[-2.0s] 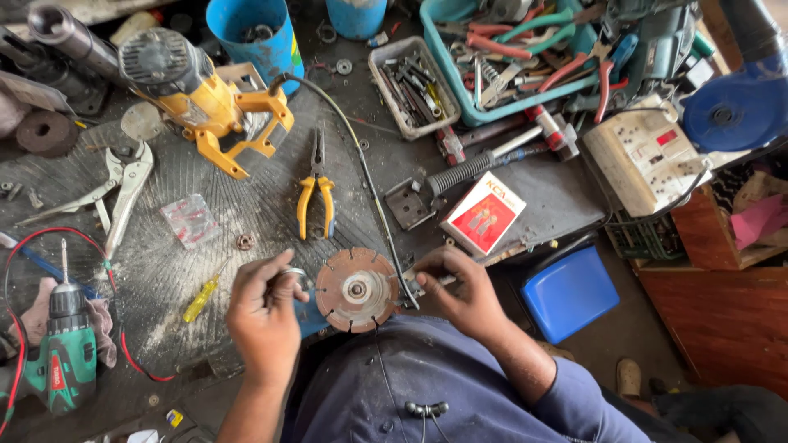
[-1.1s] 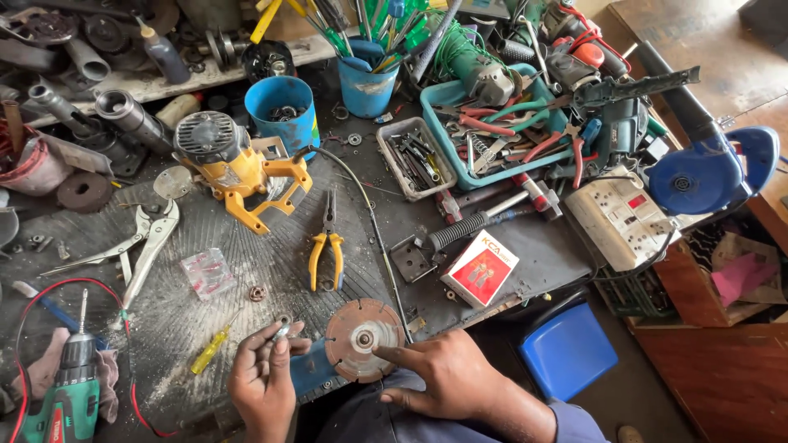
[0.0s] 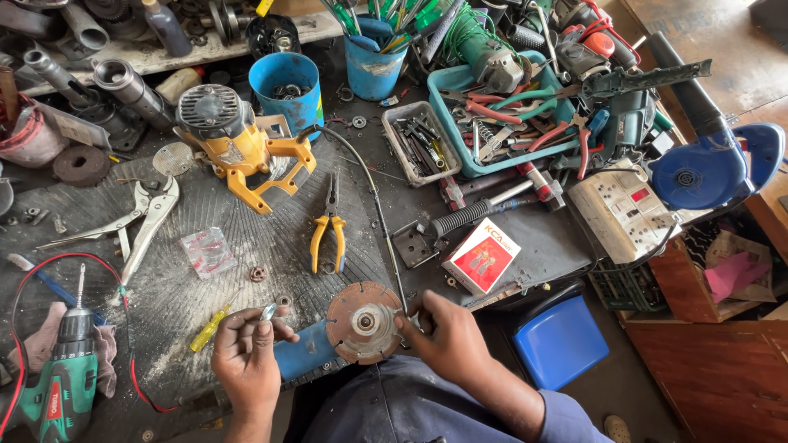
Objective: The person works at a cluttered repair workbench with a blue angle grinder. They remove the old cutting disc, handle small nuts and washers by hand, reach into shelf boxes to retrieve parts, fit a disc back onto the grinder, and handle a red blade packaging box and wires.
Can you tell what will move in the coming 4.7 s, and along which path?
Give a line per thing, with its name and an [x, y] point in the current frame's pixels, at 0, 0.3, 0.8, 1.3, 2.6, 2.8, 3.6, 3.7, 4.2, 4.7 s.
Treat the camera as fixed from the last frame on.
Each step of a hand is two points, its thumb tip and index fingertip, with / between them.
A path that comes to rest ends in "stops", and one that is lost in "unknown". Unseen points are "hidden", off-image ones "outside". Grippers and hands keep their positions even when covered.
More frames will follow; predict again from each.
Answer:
rusty segmented cutting disc: [366, 322] [365, 323] [366, 323] [365, 323] [366, 323] [366, 323] [361, 330] [357, 328] [366, 305] [380, 304]
left hand: [267, 321]/[265, 312] [270, 323]/[265, 316] [273, 321]/[264, 311] [275, 322]/[266, 312] [278, 318]/[269, 305] [259, 314]/[267, 298] [358, 332]/[360, 317] [350, 330]/[360, 315] [300, 307]/[329, 307] [278, 312]/[280, 310]
right hand: [398, 327]/[411, 314] [401, 318]/[397, 304] [399, 317]/[393, 307] [401, 316]/[398, 292] [399, 321]/[393, 325] [399, 323]/[392, 324] [400, 335]/[394, 328] [395, 333]/[390, 328] [402, 315]/[397, 304] [371, 343]/[375, 288]

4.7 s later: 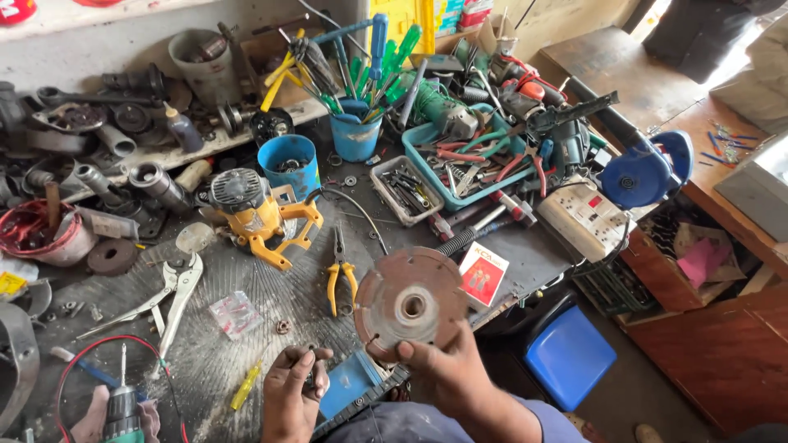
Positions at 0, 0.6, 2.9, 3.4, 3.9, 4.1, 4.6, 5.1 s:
rusty segmented cutting disc: [411, 305] [375, 282] [482, 271] [512, 230] stops
right hand: [406, 347]/[398, 305] [386, 308]/[361, 283] [501, 254]/[489, 246] [510, 257]/[510, 237] [421, 352]/[414, 345] [419, 355]/[413, 349] [408, 361]/[400, 342] [404, 362]/[397, 343]

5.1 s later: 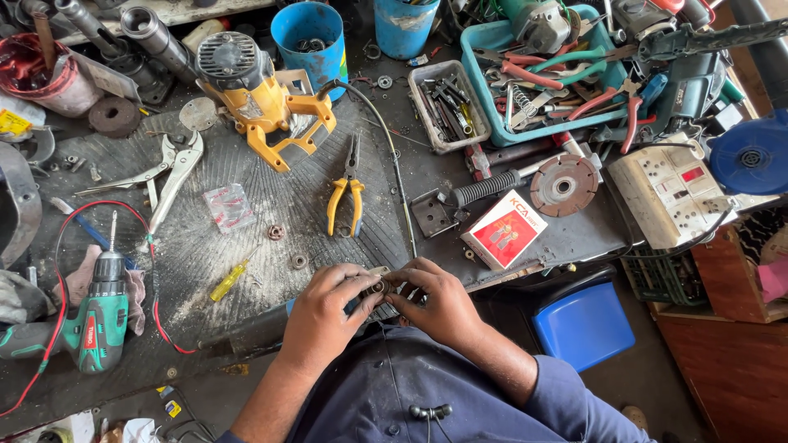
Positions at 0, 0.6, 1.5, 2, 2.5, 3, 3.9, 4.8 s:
silver flange nut: hidden [312, 273] hidden hidden hidden hidden [378, 288] [375, 288]
small metal ring washer: [377, 287] [378, 285] [381, 275] [418, 278] hidden hidden [553, 220] [553, 220]
left hand: [378, 298]/[375, 275] [322, 285]/[323, 252] [365, 277]/[376, 279] [380, 274]/[379, 259] [375, 284]/[371, 276] [385, 296]/[372, 278] [381, 300]/[371, 272] [380, 304]/[374, 288]
right hand: [390, 300]/[389, 278] [381, 304]/[382, 273] [386, 292]/[378, 254] [431, 283]/[411, 273] [594, 219]/[596, 210] [559, 214]/[572, 207] [451, 276]/[454, 261] [396, 298]/[390, 285]

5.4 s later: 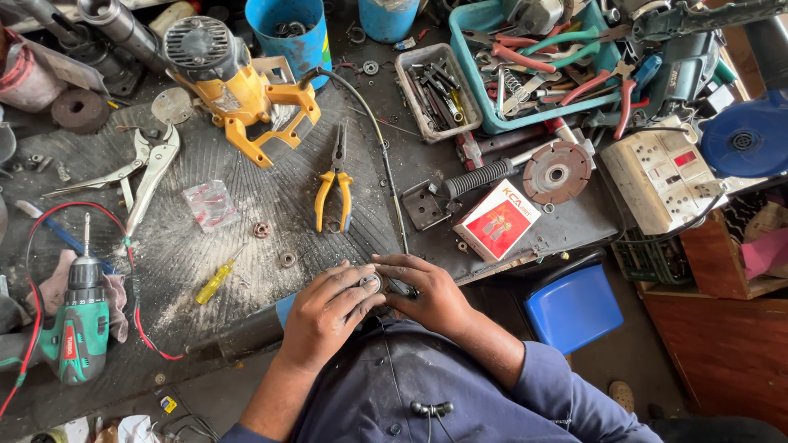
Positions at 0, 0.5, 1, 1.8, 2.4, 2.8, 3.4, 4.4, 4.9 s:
blue angle grinder: [288, 310] [289, 311] [289, 313] [288, 313] [288, 315] [288, 314] [324, 307] stops
red and black wire: [76, 203] [76, 203] [76, 203] [76, 203] [76, 203] [76, 203] [76, 203] [129, 265] [162, 246]
left hand: [379, 297]/[373, 282] [382, 300]/[367, 287] [386, 295]/[371, 271] [368, 298]/[349, 263] [368, 291]/[349, 267] [383, 292]/[367, 271] [303, 302]/[297, 274] [78, 360]/[61, 342] outside
right hand: [385, 303]/[374, 266] [384, 302]/[374, 267] [386, 303]/[378, 267] [385, 304]/[376, 267] [387, 303]/[376, 267] [384, 302]/[378, 269] [393, 298]/[396, 256] [171, 398]/[210, 407] [145, 406]/[189, 404]

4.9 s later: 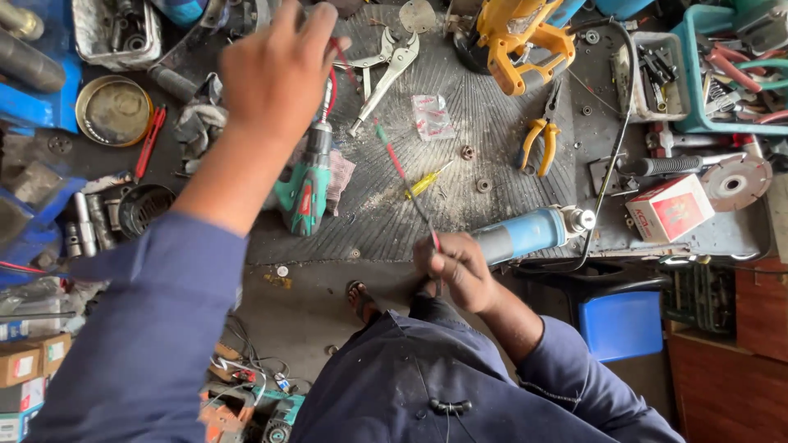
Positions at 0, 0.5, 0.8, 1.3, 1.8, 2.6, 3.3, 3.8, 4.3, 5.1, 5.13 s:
red and black wire: [384, 141] [331, 58] [270, 198] [377, 255] [356, 252] [366, 264] [382, 293] [378, 297] [381, 283] [397, 289] [398, 292]
right hand: [435, 261]/[438, 275] [430, 262]/[427, 285] [433, 247]/[426, 260] [380, 292]/[383, 301] [413, 248]/[419, 265] [391, 271]/[399, 291] [396, 263]/[401, 269] [394, 307]/[401, 296] [393, 305]/[400, 290] [434, 312]/[437, 289] [438, 317]/[442, 294]

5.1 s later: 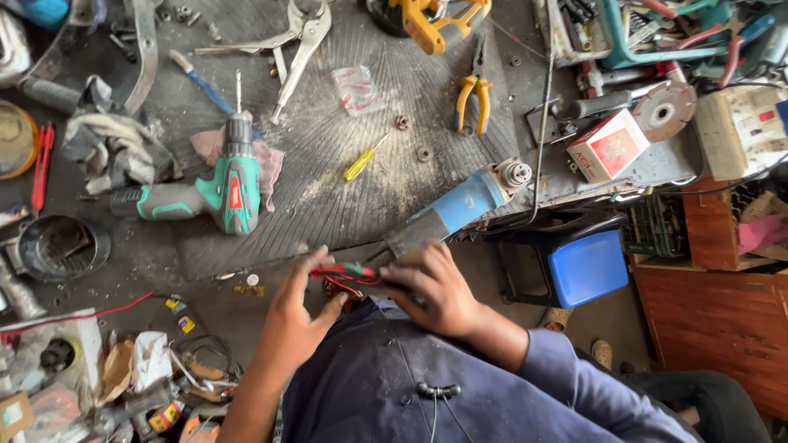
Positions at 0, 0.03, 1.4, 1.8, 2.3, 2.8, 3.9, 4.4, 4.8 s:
red and black wire: [345, 276] [347, 278] [425, 130] stops
red and white KCA box: [608, 148] [608, 148] [674, 169] [718, 182] [727, 180] [693, 181] [755, 176] [716, 203] [714, 201]
left hand: [338, 295]/[325, 256] [338, 296]/[327, 257] [614, 206]/[635, 167] [661, 207]/[654, 161] [650, 217]/[659, 173] [632, 213]/[644, 156] [673, 219]/[666, 200] [656, 214]/[677, 187] [661, 207]/[668, 193]
right hand: [390, 292]/[387, 267] [396, 295]/[393, 272] [675, 198]/[612, 173] [654, 228]/[629, 183] [647, 238]/[625, 170] [611, 240]/[598, 181] [708, 187]/[618, 168] [644, 194]/[605, 198] [636, 202]/[598, 202]

